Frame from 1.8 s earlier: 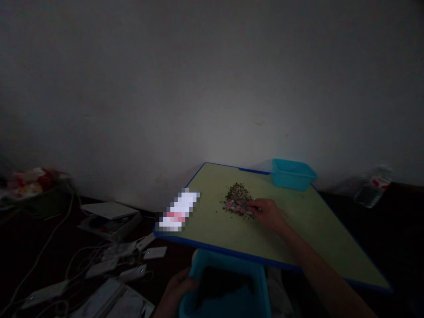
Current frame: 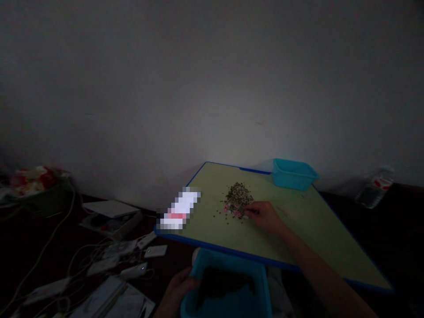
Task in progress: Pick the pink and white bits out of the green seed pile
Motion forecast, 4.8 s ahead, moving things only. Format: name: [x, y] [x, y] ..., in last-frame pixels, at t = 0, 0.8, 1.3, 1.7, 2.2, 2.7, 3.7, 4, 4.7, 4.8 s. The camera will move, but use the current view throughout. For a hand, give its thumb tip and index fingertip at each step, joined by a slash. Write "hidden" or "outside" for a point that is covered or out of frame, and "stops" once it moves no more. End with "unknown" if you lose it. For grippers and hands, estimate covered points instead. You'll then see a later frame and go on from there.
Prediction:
clear plastic set square with pink pattern: [236, 210] [235, 211] [253, 214] [264, 225] [259, 222] [255, 220] [249, 215] [249, 217] [245, 214] [244, 213]
right hand: [248, 212]/[243, 212] [247, 214]/[242, 214] [270, 219]/[265, 217] [280, 231]/[275, 229] [275, 227]/[269, 226] [270, 225]/[265, 223] [264, 219]/[258, 218] [263, 221]/[257, 220] [260, 218]/[254, 217] [258, 218]/[252, 216]

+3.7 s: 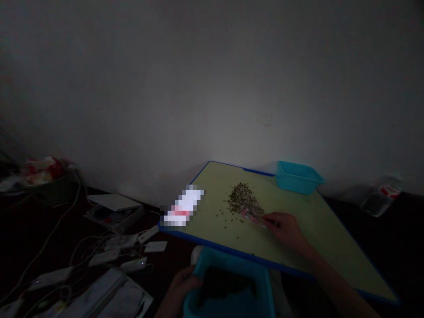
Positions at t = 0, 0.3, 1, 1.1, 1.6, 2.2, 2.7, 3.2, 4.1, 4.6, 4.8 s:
clear plastic set square with pink pattern: [252, 216] [252, 218] [249, 215] [247, 214] [238, 209] [233, 207] [222, 212] [227, 226] [246, 227] [243, 234] [240, 235]
blue plastic tub with dark seeds: [229, 286] [229, 286] [229, 286] [229, 286] [228, 286] [225, 285] [216, 280] [217, 282] [228, 284] stops
left hand: [203, 279]/[208, 272] [202, 279]/[208, 271] [201, 278]/[206, 270] [201, 279]/[208, 271] [202, 279]/[210, 272] [199, 278]/[205, 270] [191, 273]/[199, 265] [191, 273]/[198, 264] [201, 275]/[208, 266] stops
right hand: [267, 221]/[261, 219] [266, 223]/[261, 221] [263, 220]/[257, 219] [261, 219]/[255, 218] [250, 213]/[246, 215] [245, 211]/[243, 213] [236, 213]/[234, 215] [240, 221]/[236, 224] [260, 229]/[258, 233] [257, 237]/[259, 244] [255, 239]/[256, 245]

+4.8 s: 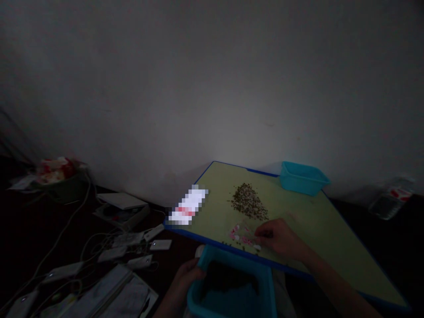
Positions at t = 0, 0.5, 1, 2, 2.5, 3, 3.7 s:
clear plastic set square with pink pattern: [243, 235] [238, 239] [270, 232] [272, 212] [256, 185] [257, 180] [256, 195]
right hand: [259, 239]/[259, 245] [254, 244]/[252, 247] [287, 239]/[282, 237] [288, 222]/[284, 220] [266, 189]/[264, 189] [264, 183]/[263, 184] [265, 197]/[262, 196]

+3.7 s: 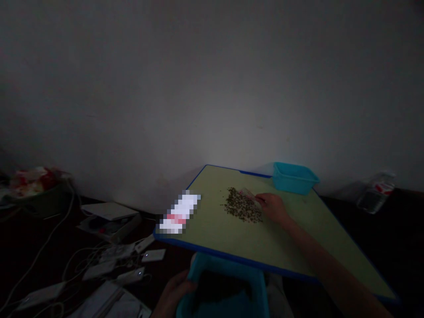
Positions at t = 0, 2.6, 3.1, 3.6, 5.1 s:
clear plastic set square with pink pattern: [249, 197] [243, 221] [242, 223] [241, 224] [240, 229]
right hand: [258, 199]/[255, 198] [261, 231]/[253, 224] [260, 232]/[252, 226] [260, 233]/[251, 228] [259, 238]/[251, 232]

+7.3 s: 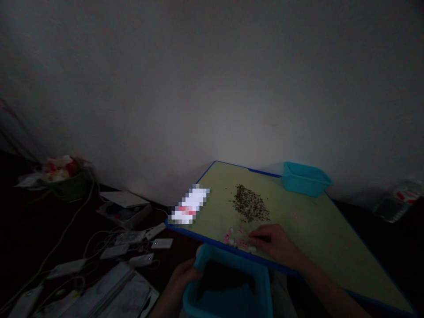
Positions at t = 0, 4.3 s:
clear plastic set square with pink pattern: [238, 238] [251, 219]
right hand: [255, 240]/[249, 241] [265, 223]/[260, 222]

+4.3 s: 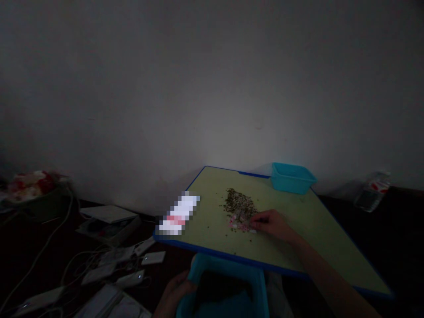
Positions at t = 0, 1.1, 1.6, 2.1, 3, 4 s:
clear plastic set square with pink pattern: [242, 223] [243, 223] [242, 223] [258, 226] [255, 230] [255, 229]
right hand: [255, 225]/[250, 224] [256, 224]/[252, 224] [256, 225]/[252, 224] [273, 229]/[270, 229] [270, 232]/[267, 233] [271, 230]/[267, 231]

